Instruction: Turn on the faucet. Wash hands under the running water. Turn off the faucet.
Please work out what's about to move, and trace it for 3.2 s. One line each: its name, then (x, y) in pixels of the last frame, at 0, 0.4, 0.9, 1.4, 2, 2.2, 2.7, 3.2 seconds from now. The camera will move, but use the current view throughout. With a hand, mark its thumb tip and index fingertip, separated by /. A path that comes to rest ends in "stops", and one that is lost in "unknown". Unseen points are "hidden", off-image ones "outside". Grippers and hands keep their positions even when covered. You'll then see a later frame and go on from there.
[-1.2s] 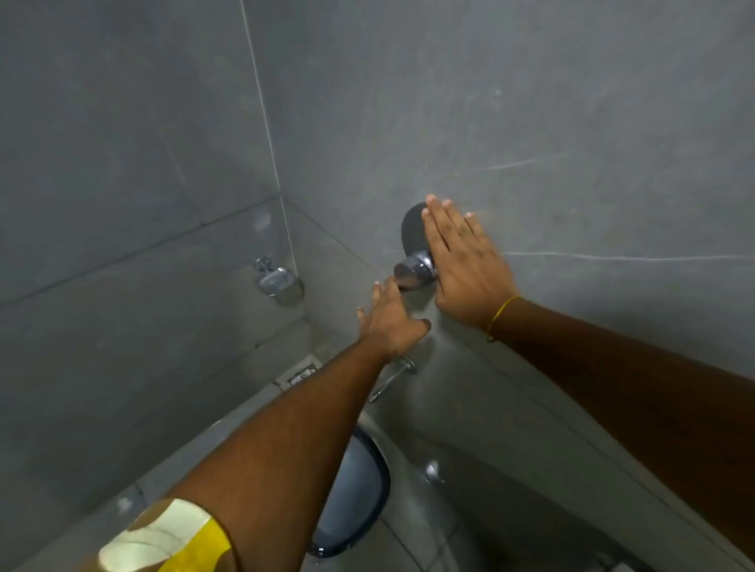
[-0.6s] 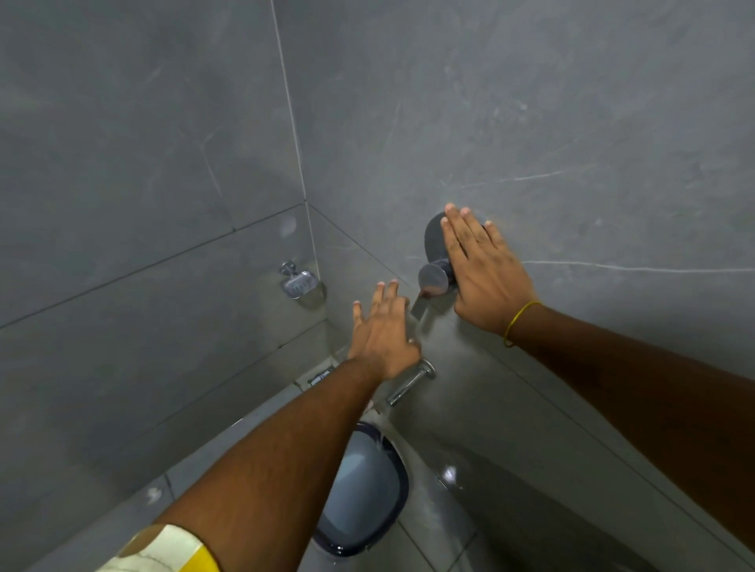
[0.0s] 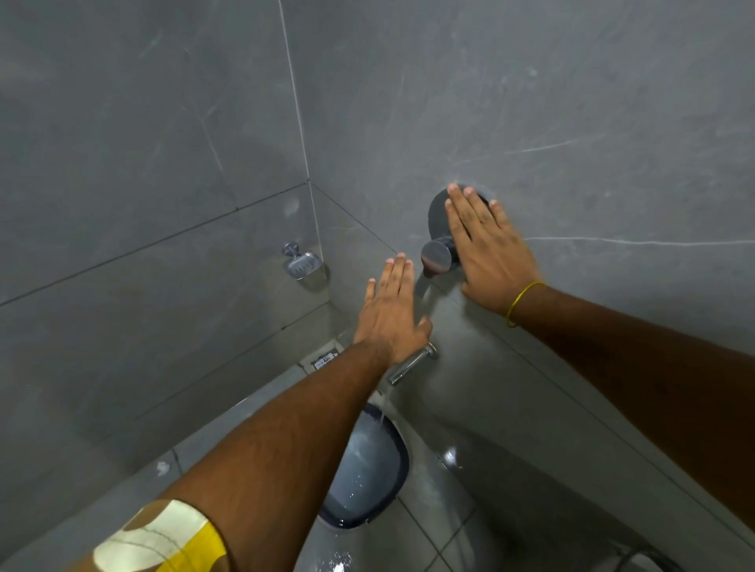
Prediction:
small chrome diverter knob: hidden hidden hidden hidden (467, 178) (485, 177) (504, 198) hidden
left hand: (428, 318)/(405, 259) (424, 316)/(403, 258) (413, 315)/(395, 257) (408, 321)/(390, 262) (403, 330)/(384, 272) (392, 341)/(376, 282) (367, 369)/(358, 306) unknown
right hand: (468, 256)/(457, 199) (467, 235)/(458, 197) (464, 210)/(465, 205) (456, 217)/(429, 193) (472, 195)/(481, 195) (472, 199)/(478, 193) (461, 222)/(473, 224) unknown

